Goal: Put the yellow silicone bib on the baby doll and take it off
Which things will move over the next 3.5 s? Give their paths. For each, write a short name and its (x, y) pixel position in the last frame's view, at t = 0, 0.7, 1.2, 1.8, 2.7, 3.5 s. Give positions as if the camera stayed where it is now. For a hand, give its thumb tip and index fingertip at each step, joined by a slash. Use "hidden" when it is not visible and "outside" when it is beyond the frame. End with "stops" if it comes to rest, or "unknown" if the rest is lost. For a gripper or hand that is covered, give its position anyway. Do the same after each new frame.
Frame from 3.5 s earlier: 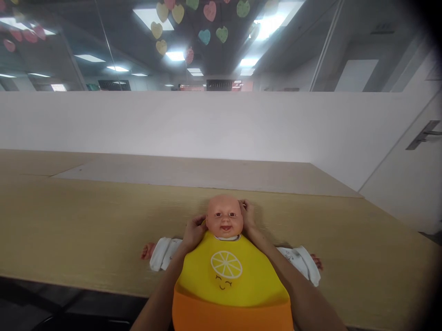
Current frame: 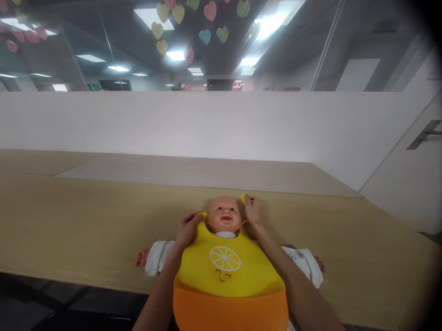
yellow silicone bib with orange pocket: (229, 277) (229, 277) (228, 276) (226, 280) (230, 291) (231, 298)
left hand: (203, 215)/(203, 214) (199, 216)/(197, 214) (200, 217)/(200, 214) (207, 224)/(209, 225) (231, 241)/(234, 242) (231, 257)/(235, 243)

